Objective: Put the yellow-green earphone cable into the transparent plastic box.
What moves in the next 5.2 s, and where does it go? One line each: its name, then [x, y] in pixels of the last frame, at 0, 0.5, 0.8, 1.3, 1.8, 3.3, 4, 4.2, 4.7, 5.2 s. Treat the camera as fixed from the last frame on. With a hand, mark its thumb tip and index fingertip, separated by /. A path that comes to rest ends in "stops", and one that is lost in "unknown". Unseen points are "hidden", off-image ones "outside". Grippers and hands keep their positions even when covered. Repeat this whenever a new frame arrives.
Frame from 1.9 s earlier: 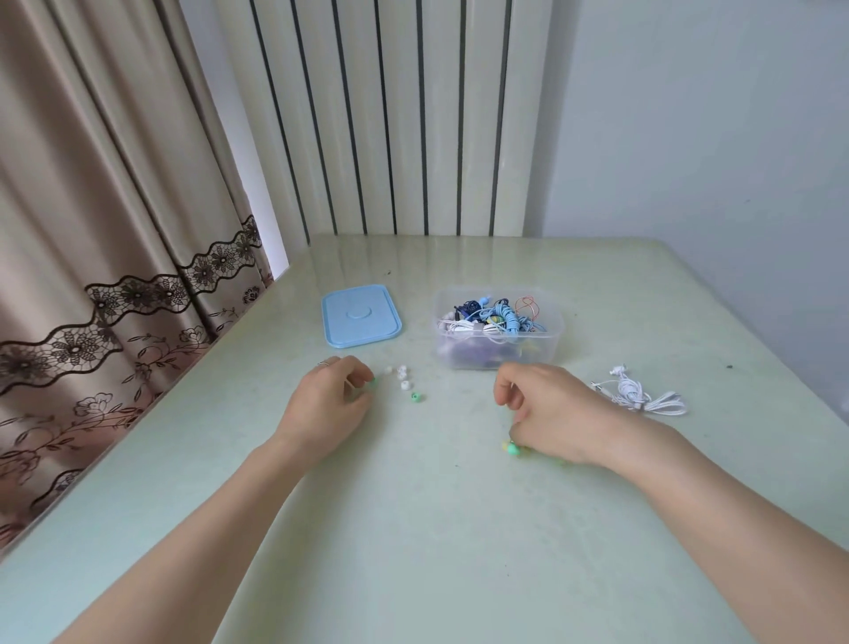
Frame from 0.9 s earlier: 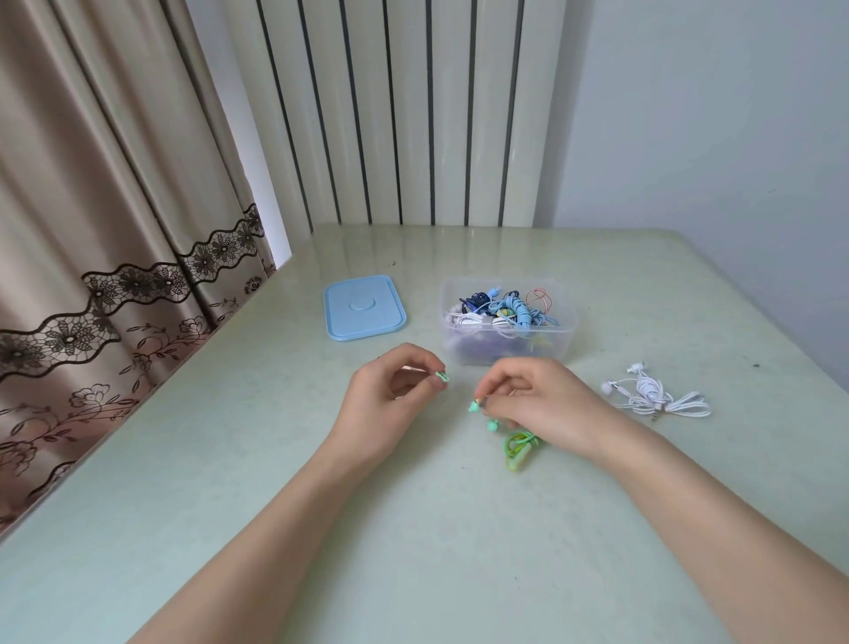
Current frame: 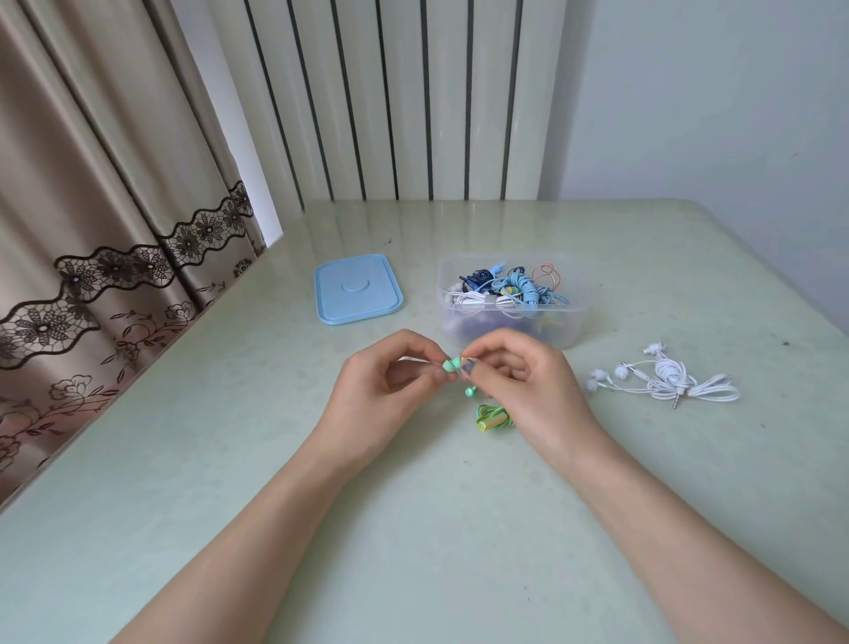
left hand: [443, 372]/[440, 367] [445, 372]/[452, 365] [449, 373]/[453, 362] [447, 368]/[453, 363] [447, 365]/[450, 362] [427, 374]/[432, 372] [458, 388]/[457, 380] [454, 380]/[453, 377] [451, 379]/[446, 369] [450, 384]/[450, 369]
right hand: [465, 365]/[465, 361] [470, 363]/[467, 361] [470, 364]/[469, 364] [469, 363]/[471, 362] [471, 360]/[469, 362] [471, 395]/[456, 394] [485, 377]/[466, 364] [465, 377]/[459, 367] [469, 362]/[469, 362] [467, 364]/[468, 363]

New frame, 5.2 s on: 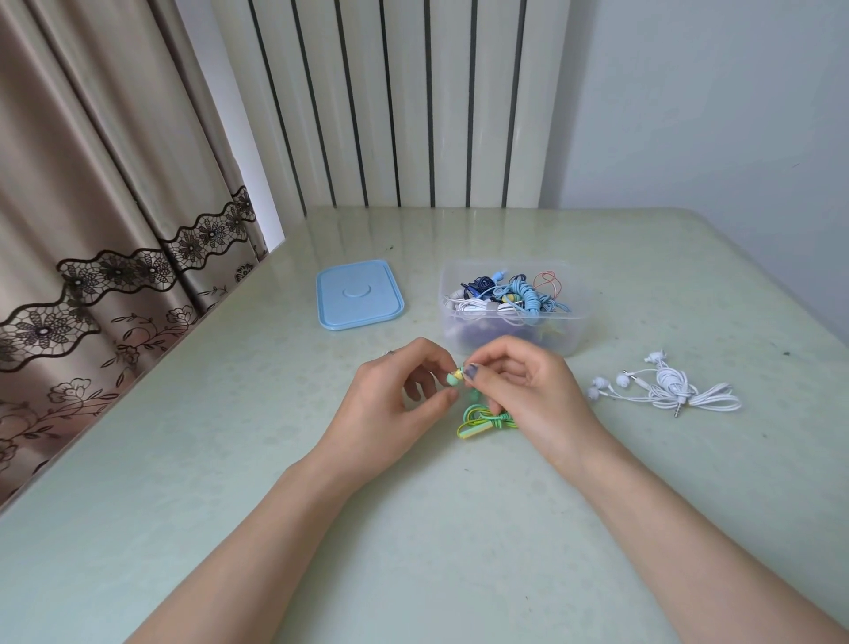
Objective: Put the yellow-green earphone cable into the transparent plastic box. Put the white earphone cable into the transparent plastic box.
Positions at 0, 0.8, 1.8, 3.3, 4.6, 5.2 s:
yellow-green earphone cable: [484, 420] [500, 422] [482, 418] [506, 277] stops
white earphone cable bundle: [675, 385] [675, 385] [675, 385] [675, 385] [534, 380] [622, 392]
white ear tip: hidden hidden hidden [407, 374] [443, 360] [474, 372]
left hand: [451, 391]/[451, 376] [470, 398]/[469, 381] [449, 380]/[447, 373] [414, 255]/[429, 248] [430, 362]/[446, 359] [471, 376]/[467, 373]
right hand: [468, 371]/[470, 371] [479, 375]/[479, 380] [470, 387]/[461, 363] [537, 261]/[528, 248] [524, 377]/[510, 377] [513, 379]/[480, 363]

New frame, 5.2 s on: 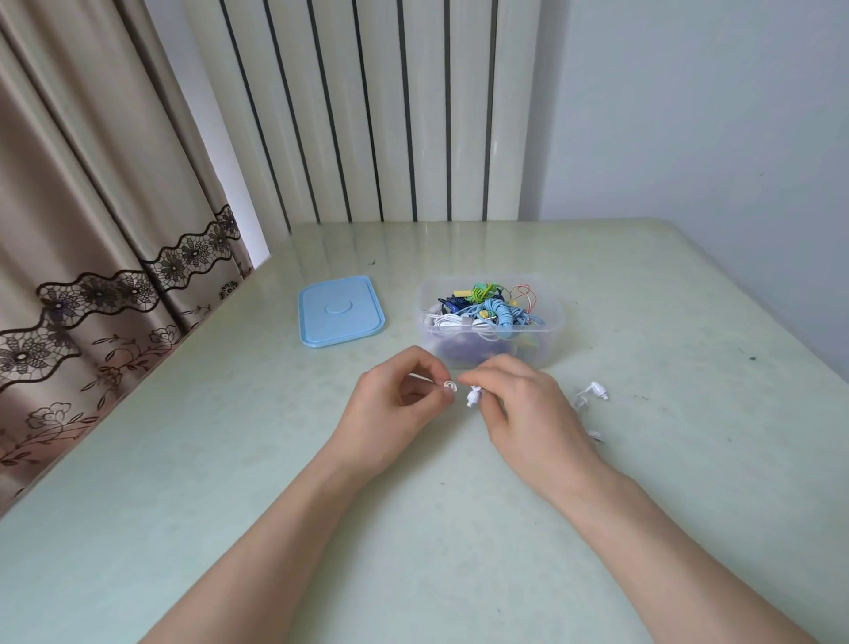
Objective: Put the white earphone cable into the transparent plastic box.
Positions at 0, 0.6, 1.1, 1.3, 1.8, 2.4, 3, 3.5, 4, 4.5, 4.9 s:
white earphone cable bundle: [584, 405] [467, 411] [469, 412] [470, 412] [508, 425] [506, 432] [506, 426] [491, 426] [440, 402] [467, 412] [466, 414]
white ear tip: [450, 386] [452, 385] [453, 381] [455, 382] [457, 382] [457, 384] [458, 365] [456, 363] hidden hidden hidden
left hand: [447, 391]/[442, 388] [447, 392]/[442, 389] [445, 386]/[445, 384] [447, 388]/[449, 383] [451, 385]/[452, 379] [451, 388]/[457, 376] [443, 376]/[451, 367] [443, 386]/[452, 382] [406, 373]/[421, 370] [392, 391]/[403, 384] [413, 384]/[417, 387]
right hand: [488, 392]/[456, 377] [477, 385]/[458, 382] [471, 386]/[464, 383] [472, 384]/[465, 379] [474, 386]/[469, 378] [474, 388]/[464, 377] [478, 376]/[472, 361] [478, 391]/[461, 356] [464, 395]/[449, 391] [459, 403]/[435, 398] [451, 406]/[442, 408]

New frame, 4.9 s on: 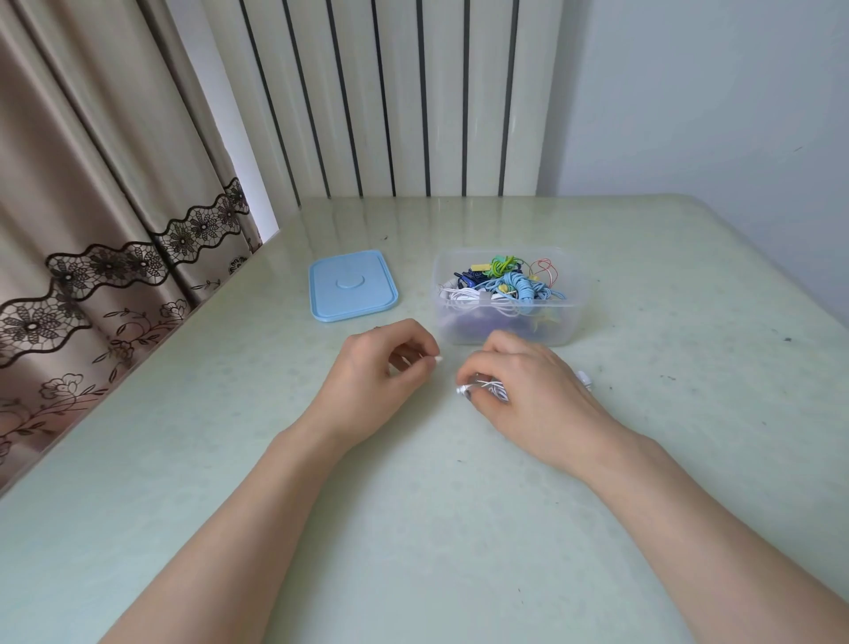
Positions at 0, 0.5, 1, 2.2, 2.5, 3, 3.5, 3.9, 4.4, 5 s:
white earphone cable bundle: [488, 388] [492, 391] [493, 392] [491, 394] [483, 386] [481, 393] [510, 399] [508, 399] [507, 398] [497, 399]
white ear tip: [438, 359] [459, 351] [462, 354] [463, 357] [457, 392] [437, 400] [437, 400] [437, 400] [437, 400] hidden
white ear tip: hidden hidden hidden hidden [413, 351] [426, 349] [441, 347] [454, 346] [448, 341] [463, 349]
left hand: [428, 359]/[433, 361] [450, 360]/[450, 357] [457, 363]/[452, 359] [456, 358]/[459, 348] [393, 356]/[409, 337] [409, 352]/[416, 346] [406, 351]/[416, 350] [445, 348]/[449, 353] [440, 343]/[443, 343] [456, 351]/[463, 350]
right hand: [469, 382]/[458, 384] [481, 354]/[472, 350] [481, 359]/[474, 354] [482, 364]/[469, 359] [477, 378]/[468, 379] [460, 397]/[445, 389] [532, 361]/[514, 356] [515, 361]/[515, 342] [513, 363]/[509, 365] [478, 349]/[473, 347]

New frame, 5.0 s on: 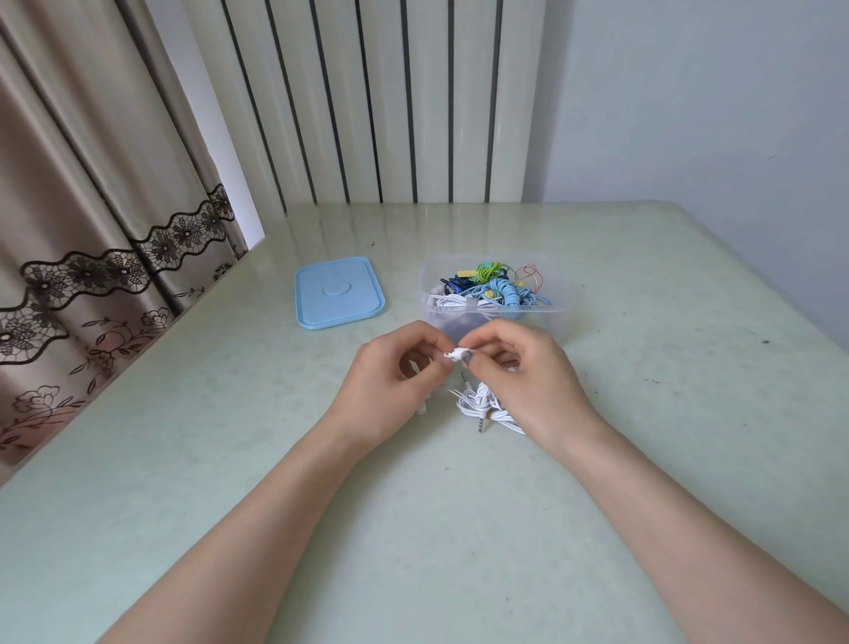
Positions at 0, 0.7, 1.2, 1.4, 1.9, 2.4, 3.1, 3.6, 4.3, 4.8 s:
left hand: [442, 358]/[450, 357] [440, 358]/[449, 356] [441, 358]/[455, 352] [445, 357]/[454, 356] [455, 353]/[458, 352] [456, 356]/[455, 355] [447, 348]/[443, 348] [453, 355]/[451, 354] [422, 353]/[436, 354] [436, 382]/[440, 380]
right hand: [464, 355]/[459, 353] [468, 354]/[463, 351] [476, 351]/[465, 345] [475, 353]/[463, 348] [475, 349]/[467, 342] [475, 351]/[462, 349] [495, 325]/[494, 333] [481, 337]/[460, 353] [483, 344]/[482, 351] [474, 358]/[463, 348]

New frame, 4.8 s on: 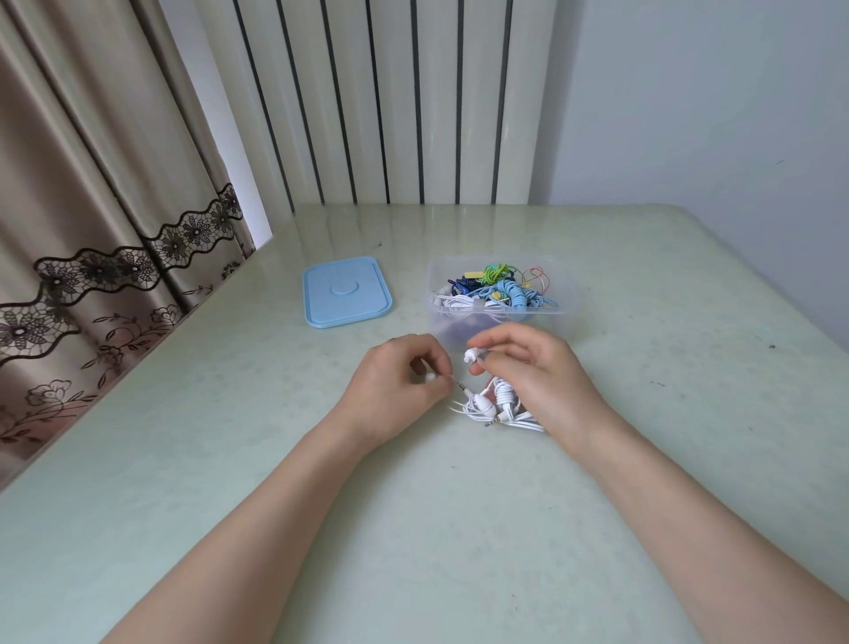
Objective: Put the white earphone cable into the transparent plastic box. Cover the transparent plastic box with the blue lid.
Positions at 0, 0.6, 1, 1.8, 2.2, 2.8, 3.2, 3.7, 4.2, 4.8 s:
white earphone cable bundle: [497, 404] [497, 403] [495, 402] [498, 402] [498, 403] [484, 391] [486, 399] [512, 229] [496, 277] [460, 286]
blue lid: [346, 291] [346, 291] [346, 291] [346, 291] [346, 291] [346, 291] [346, 291] [346, 291] [346, 291] [345, 272]
white ear tip: [430, 377] [448, 364] [461, 355] [464, 351] [465, 352] hidden hidden hidden hidden hidden
left hand: [443, 381]/[447, 380] [456, 358]/[456, 361] [455, 360]/[462, 359] [459, 352]/[461, 354] [457, 354]/[461, 355] [431, 391]/[453, 362] [469, 405]/[469, 387] [487, 236]/[483, 222] [461, 256]/[464, 250] [389, 303]/[351, 271]
right hand: [481, 358]/[471, 348] [476, 358]/[474, 347] [478, 357]/[476, 350] [481, 355]/[477, 351] [480, 357]/[477, 353] [471, 397]/[476, 360] [499, 412]/[478, 392] [532, 240]/[506, 221] [518, 242]/[502, 220] [477, 282]/[476, 259]

